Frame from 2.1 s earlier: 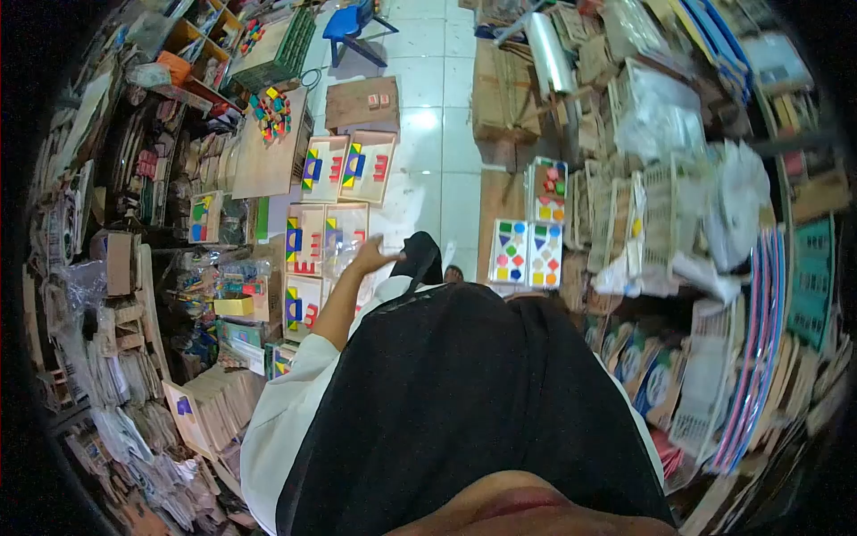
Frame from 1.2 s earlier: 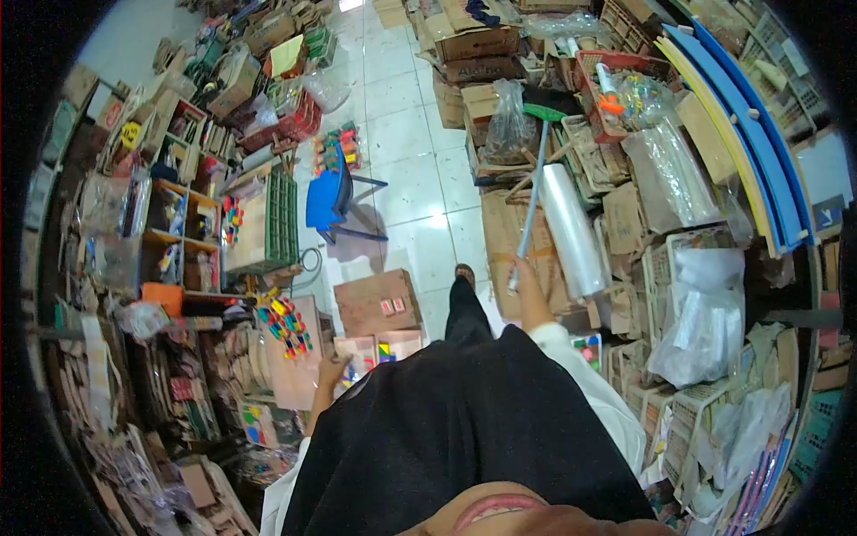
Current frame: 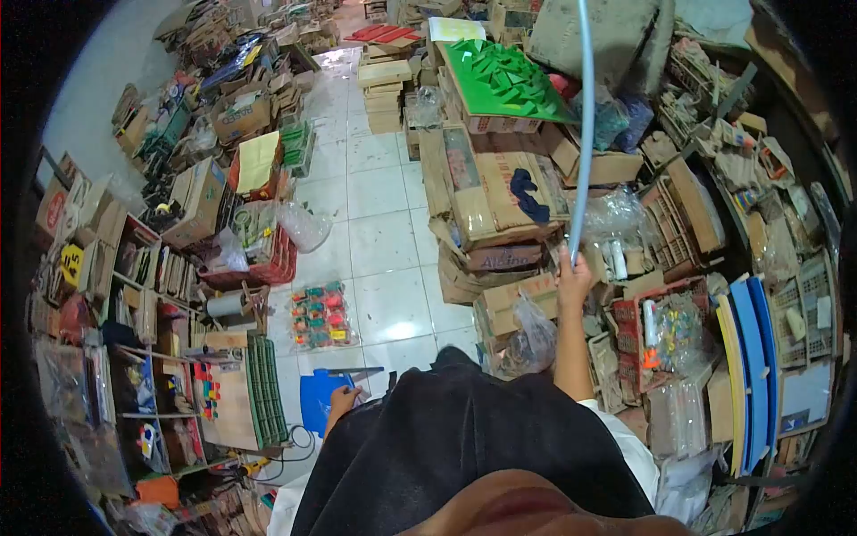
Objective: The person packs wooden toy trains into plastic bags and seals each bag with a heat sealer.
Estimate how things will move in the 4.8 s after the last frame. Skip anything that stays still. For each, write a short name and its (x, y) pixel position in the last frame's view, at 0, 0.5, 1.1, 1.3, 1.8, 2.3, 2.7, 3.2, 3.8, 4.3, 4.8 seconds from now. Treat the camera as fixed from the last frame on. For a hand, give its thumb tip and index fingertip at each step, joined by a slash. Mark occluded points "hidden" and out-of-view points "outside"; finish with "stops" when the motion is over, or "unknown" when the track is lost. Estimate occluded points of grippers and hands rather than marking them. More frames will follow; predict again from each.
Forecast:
green broom with blue handle: (588, 100) (556, 14) outside outside outside outside outside outside hidden hidden hidden
clear plastic bag: hidden hidden hidden hidden hidden hidden hidden hidden (348, 74) (349, 131) (347, 164)
left hand: (361, 388)/(352, 393) (340, 266)/(335, 271) (309, 174)/(303, 182) (308, 145)/(303, 153) (322, 120)/(317, 124) (347, 91)/(342, 96) (334, 93)/(329, 98) (367, 64)/(362, 66) (347, 77)/(340, 84) (361, 128)/(360, 141) (346, 167)/(354, 181)
right hand: (563, 248)/(559, 261) (505, 90)/(504, 97) (465, 2)/(465, 7) outside outside/(470, 1) outside outside outside (367, 47)/(364, 51) (330, 89)/(326, 96) (305, 152)/(300, 162)

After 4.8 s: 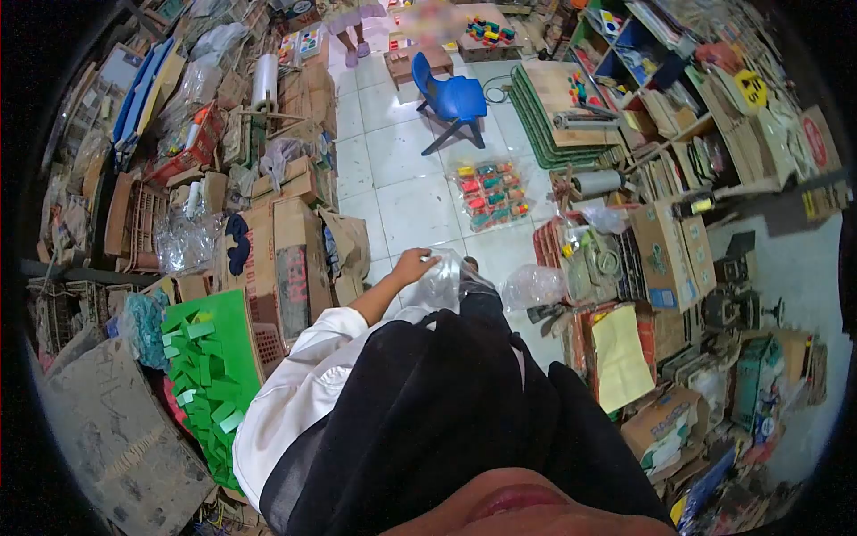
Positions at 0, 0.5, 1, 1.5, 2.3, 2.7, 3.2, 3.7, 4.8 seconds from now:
clear plastic bag: (442, 279) (367, 174) (225, 8) outside (278, 18) outside outside outside hidden
left hand: (438, 262)/(428, 254) (327, 160)/(316, 153) outside outside (319, 5)/(312, 6) outside outside outside outside
right hand: (531, 329)/(537, 320) (515, 158)/(513, 172) (469, 157)/(475, 160) (455, 81)/(462, 85) (415, 54)/(419, 55) (445, 67)/(454, 74) (385, 89)/(391, 100) (430, 100)/(431, 110) (527, 14)/(527, 19)

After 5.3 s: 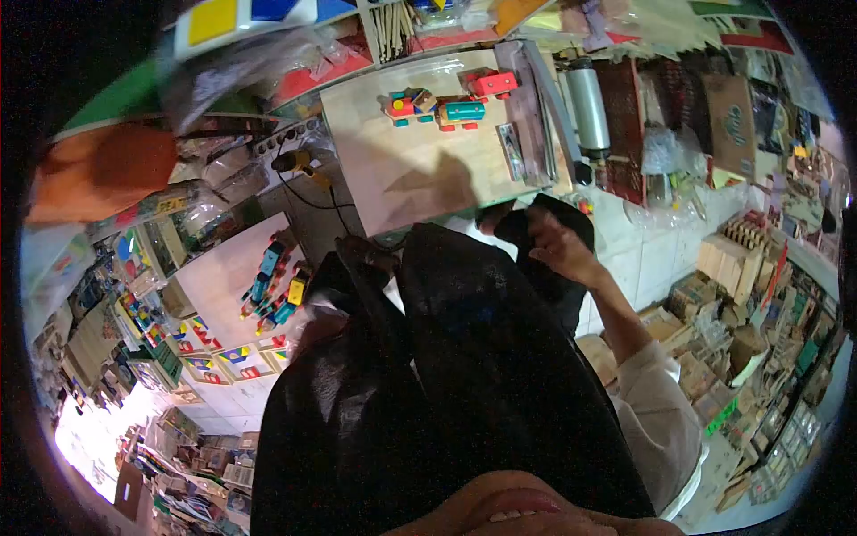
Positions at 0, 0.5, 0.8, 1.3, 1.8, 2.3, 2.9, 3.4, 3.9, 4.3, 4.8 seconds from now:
clear plastic bag: (315, 311) (338, 253) (357, 279) (411, 319) (421, 237) (407, 203) (440, 197) (445, 206) (438, 205) (445, 208) (426, 241)
flat wooden strip: hidden hidden (562, 151) (562, 151) (562, 151) (562, 151) (560, 116) (562, 120) (565, 123) (664, 234) (405, 246)
left hand: (339, 351)/(356, 344) (382, 282)/(388, 270) (373, 289)/(364, 272) (406, 369)/(428, 356) (379, 265)/(369, 245) (349, 247)/(333, 231) (380, 257)/(363, 241) (393, 258)/(377, 240) (381, 256)/(365, 239) (389, 254)/(372, 234) (394, 272)/(365, 238)
right hand: (530, 266)/(523, 249) (494, 267)/(482, 258) (510, 274)/(490, 271) (413, 273)/(399, 247) (453, 114)/(452, 105) (578, 208)/(577, 208) (555, 133)/(562, 126) (562, 129)/(565, 131) (573, 127)/(574, 122) (674, 219)/(665, 222) (397, 237)/(406, 228)

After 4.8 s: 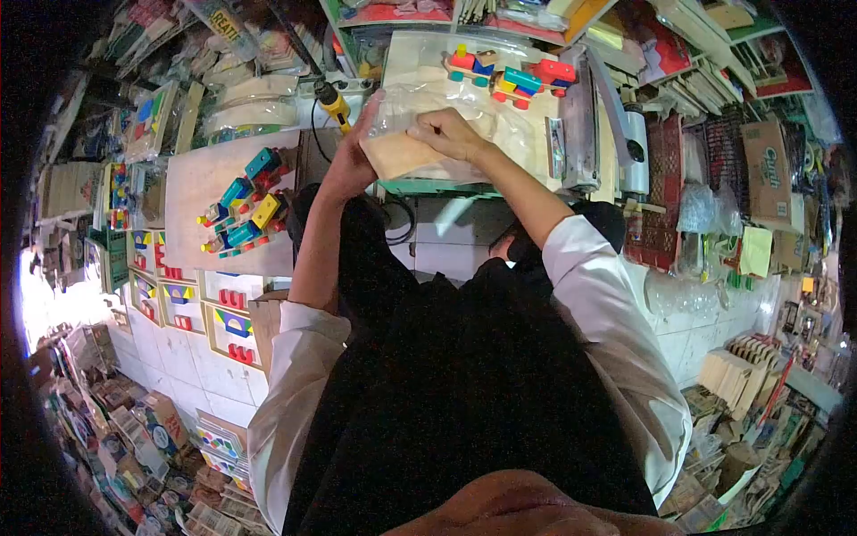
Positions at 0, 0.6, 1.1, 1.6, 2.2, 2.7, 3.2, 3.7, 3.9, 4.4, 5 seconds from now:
clear plastic bag: (449, 134) (440, 138) (442, 142) (445, 161) (443, 156) (449, 152) (457, 150) (463, 143) (466, 142) (461, 137) (453, 135)
flat wooden strip: (418, 147) (426, 143) (438, 145) (442, 158) (443, 149) (444, 153) (448, 150) (455, 135) stops
small printed paper label: hidden hidden hidden hidden hidden hidden hidden hidden hidden (571, 140) (444, 157)
left hand: (392, 162)/(381, 99) (371, 146)/(363, 92) (369, 144)/(334, 86) (482, 227)/(489, 215) (471, 191)/(483, 186) (405, 174)/(398, 161) (405, 136)/(387, 88) (405, 129)/(405, 92) (404, 124)/(407, 88) (398, 126)/(403, 92) (401, 152)/(404, 106)
right hand: (416, 123)/(427, 135) (452, 143)/(453, 138) (484, 121)/(478, 113) (493, 145)/(493, 133) (504, 151)/(502, 134) (497, 148)/(500, 136) (470, 166)/(448, 149) (551, 133)/(558, 137) (548, 142)/(552, 147) (560, 141)/(575, 141) (452, 159)/(451, 146)

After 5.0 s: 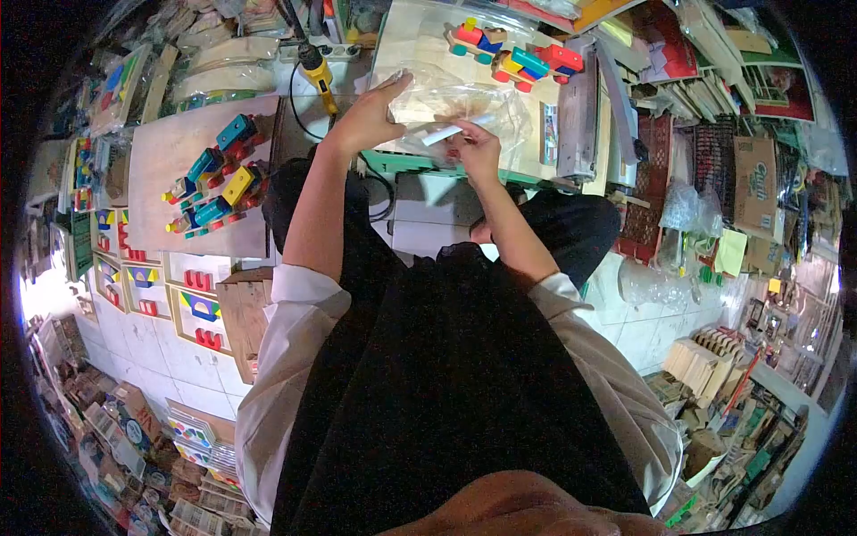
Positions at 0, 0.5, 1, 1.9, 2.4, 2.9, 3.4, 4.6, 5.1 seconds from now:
clear plastic bag: (462, 113) (462, 112) (457, 112) (465, 115) (467, 118) (465, 119) (461, 114) (472, 121) (457, 95)
left hand: (402, 126)/(410, 75) (404, 128)/(421, 79) (414, 132)/(431, 84) (411, 131)/(427, 85) (410, 133)/(428, 87) (406, 137)/(429, 91) (405, 130)/(424, 73) (414, 117)/(429, 58) (405, 117)/(426, 64)
right hand: (451, 138)/(451, 123) (450, 124)/(452, 120) (442, 145)/(434, 138) (470, 133)/(464, 120) (458, 144)/(450, 133) (463, 138)/(459, 126) (469, 137)/(464, 117) (465, 117)/(446, 103) (472, 54)/(477, 31)

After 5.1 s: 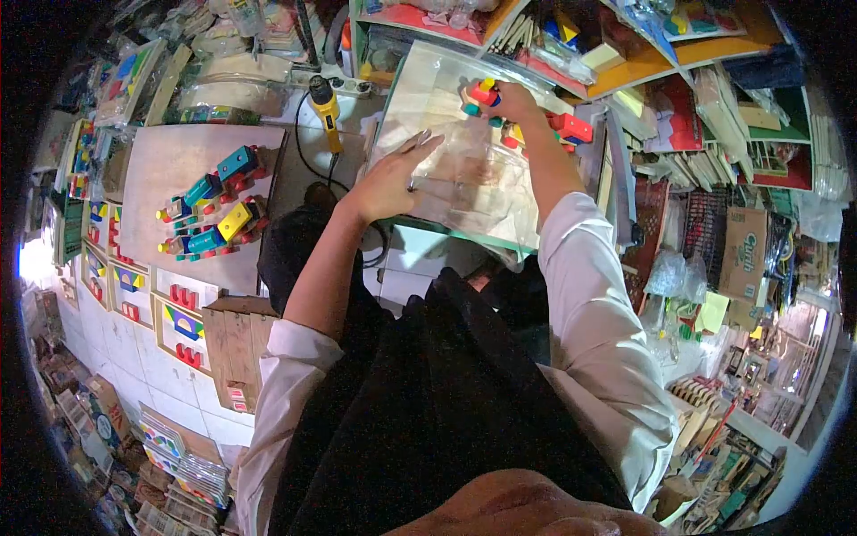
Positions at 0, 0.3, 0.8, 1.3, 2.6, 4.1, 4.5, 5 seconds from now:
clear plastic bag: (469, 174) (471, 175) (472, 189) (464, 194) (469, 178) (471, 181) (484, 164) (484, 172)
multicolored wooden toy locomotive: (485, 100) (486, 83) (440, 172) (421, 159) (428, 161) (441, 166) (432, 158) (437, 158)
teal-topped wooden train car: (516, 135) (516, 135) (516, 135) (516, 135) (528, 134) (475, 172) (485, 170) (485, 170)
red wooden train car: (572, 130) (572, 130) (572, 130) (572, 130) (572, 130) (572, 130) (563, 129) (594, 131)
left hand: (413, 190)/(441, 136) (412, 181)/(432, 121) (417, 186)/(431, 113) (407, 175)/(424, 112) (415, 174)/(429, 108) (426, 154)/(436, 118) (423, 152)/(425, 102) (466, 169)/(465, 156)
right hand: (485, 116)/(492, 90) (484, 103)/(494, 83) (440, 182)/(443, 163) (434, 164)/(420, 144) (516, 145)/(522, 117) (495, 177)/(488, 138) (569, 136)/(568, 109) (582, 150)/(588, 123)

